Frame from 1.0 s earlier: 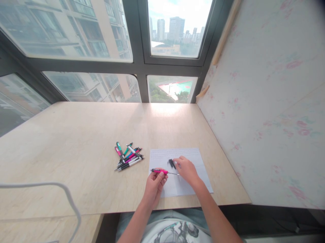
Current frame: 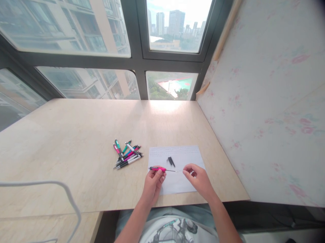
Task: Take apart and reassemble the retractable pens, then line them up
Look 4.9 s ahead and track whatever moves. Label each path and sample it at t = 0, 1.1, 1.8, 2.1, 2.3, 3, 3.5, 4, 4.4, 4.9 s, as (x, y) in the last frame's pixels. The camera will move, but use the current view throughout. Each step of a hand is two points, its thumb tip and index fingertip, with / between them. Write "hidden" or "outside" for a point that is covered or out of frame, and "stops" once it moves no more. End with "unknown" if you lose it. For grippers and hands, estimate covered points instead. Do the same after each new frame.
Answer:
small pen spring: (181, 171) (179, 172) (179, 173) (176, 172) (175, 172) hidden hidden hidden hidden hidden
thin black pen tube: (173, 162) (173, 162) (173, 162) (173, 162) (173, 162) (173, 162) (183, 162) (188, 173) (182, 174) (174, 172)
right hand: (185, 171)/(184, 173) (182, 173)/(180, 175) (182, 173)/(181, 175) (179, 174)/(177, 175) (178, 173)/(177, 175) (176, 166)/(175, 164) (187, 167)/(186, 166) (194, 175)/(191, 174) (188, 177)/(185, 176) (180, 176)/(176, 174)

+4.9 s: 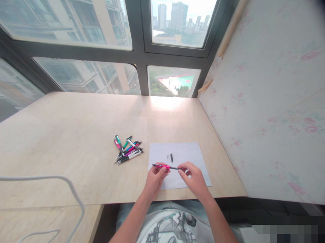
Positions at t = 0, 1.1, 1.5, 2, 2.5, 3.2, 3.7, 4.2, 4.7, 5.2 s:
right hand: (180, 171)/(177, 170) (179, 170)/(177, 170) (181, 170)/(176, 171) (178, 171)/(177, 172) (178, 171)/(178, 174) (179, 169)/(179, 173) (177, 170)/(177, 169) (178, 170)/(177, 169) (177, 169)/(178, 176) (184, 157)/(180, 167)

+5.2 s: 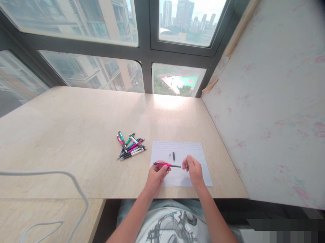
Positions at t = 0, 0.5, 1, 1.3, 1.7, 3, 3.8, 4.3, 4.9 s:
black rubber pen grip: (174, 157) (174, 156) (190, 167) (185, 166) (179, 167) (175, 165) stops
silver pen tip cone: (170, 155) (170, 155) (170, 155) (170, 155) (170, 155) (185, 167) (181, 166) stops
right hand: (187, 157)/(182, 166) (176, 158)/(176, 159) (192, 169)/(192, 168) (187, 169)/(186, 168) (178, 169)/(175, 168) (186, 167)/(185, 166) (184, 168)/(181, 167) (184, 166)/(182, 174) (185, 165)/(182, 174)

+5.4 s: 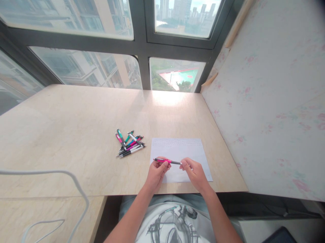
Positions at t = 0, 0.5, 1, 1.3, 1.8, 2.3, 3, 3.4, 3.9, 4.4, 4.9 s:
pink retractable pen: (165, 161) (166, 161) (168, 162) (172, 163) (220, 152) (220, 150) (227, 149) (228, 148) (229, 148) (231, 152) (231, 152)
black rubber pen grip: (175, 163) (176, 163) (178, 165) (180, 168) (226, 159) (224, 156) hidden hidden hidden (235, 159) (235, 159)
left hand: (168, 163)/(167, 160) (169, 163)/(167, 161) (170, 163)/(169, 161) (172, 164)/(171, 160) (170, 162)/(171, 161) (169, 162)/(170, 160) (168, 162)/(170, 160) (169, 162)/(171, 160) (169, 162)/(171, 160) (169, 162)/(170, 161) (141, 151)/(141, 148)
right hand: (183, 162)/(181, 169) (182, 162)/(183, 172) (178, 167)/(174, 167) (180, 169)/(179, 170) (225, 160)/(225, 159) (222, 154)/(222, 153) (229, 153)/(229, 154) (230, 152)/(231, 154) (232, 154)/(231, 155) (216, 154)/(215, 154) (184, 161)/(181, 161)

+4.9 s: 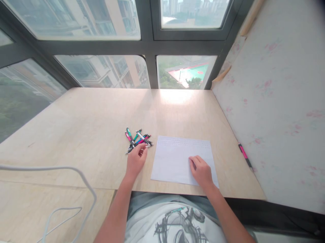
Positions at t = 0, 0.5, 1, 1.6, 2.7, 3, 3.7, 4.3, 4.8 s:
white retractable pen: (144, 148) (144, 148) (142, 149) (153, 156) (174, 160) (172, 160) (174, 166) stops
black rubber pen grip: (135, 151) (135, 151) (143, 157) (155, 165) (182, 164) (179, 166) (183, 167) stops
left hand: (148, 150)/(148, 147) (127, 140)/(124, 141) (142, 154)/(144, 150) (156, 158)/(156, 152) (175, 162)/(176, 157) (175, 162)/(175, 161) (177, 168)/(178, 165) (176, 165)/(178, 163) (178, 165)/(179, 164)
right hand: (192, 161)/(188, 160) (192, 162)/(188, 161) (192, 161)/(188, 161) (191, 161)/(188, 161) (188, 163)/(189, 176) (185, 165)/(187, 177) (189, 162)/(190, 178) stops

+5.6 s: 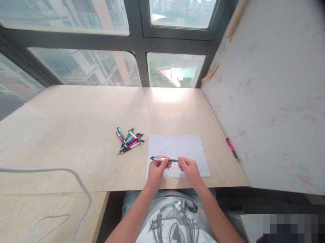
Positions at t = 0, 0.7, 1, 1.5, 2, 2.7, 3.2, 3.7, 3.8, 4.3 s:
white retractable pen: (165, 159) (162, 157) (162, 157) (160, 155) (160, 155) (161, 155) (161, 155) (158, 156) (156, 156) (158, 157)
silver pen tip cone: hidden (177, 157) (178, 157) (184, 153) (189, 147) (170, 147) stops
black rubber pen grip: (173, 160) (171, 157) (172, 157) (168, 155) (169, 155) (169, 155) (170, 155) (178, 155) (182, 152) (171, 147)
left hand: (168, 160)/(169, 159) (165, 157)/(166, 155) (166, 157)/(167, 156) (163, 155)/(164, 153) (163, 155)/(165, 153) (163, 155)/(165, 153) (164, 156)/(165, 154) (161, 156)/(162, 154) (160, 156)/(160, 154) (162, 157)/(162, 155)
right hand: (179, 157)/(181, 170) (178, 158)/(176, 160) (178, 156)/(177, 159) (185, 154)/(183, 155) (191, 150)/(189, 150) (172, 148)/(169, 149) (176, 148)/(172, 149) (182, 157)/(179, 154) (184, 154)/(182, 153) (173, 148)/(173, 149)

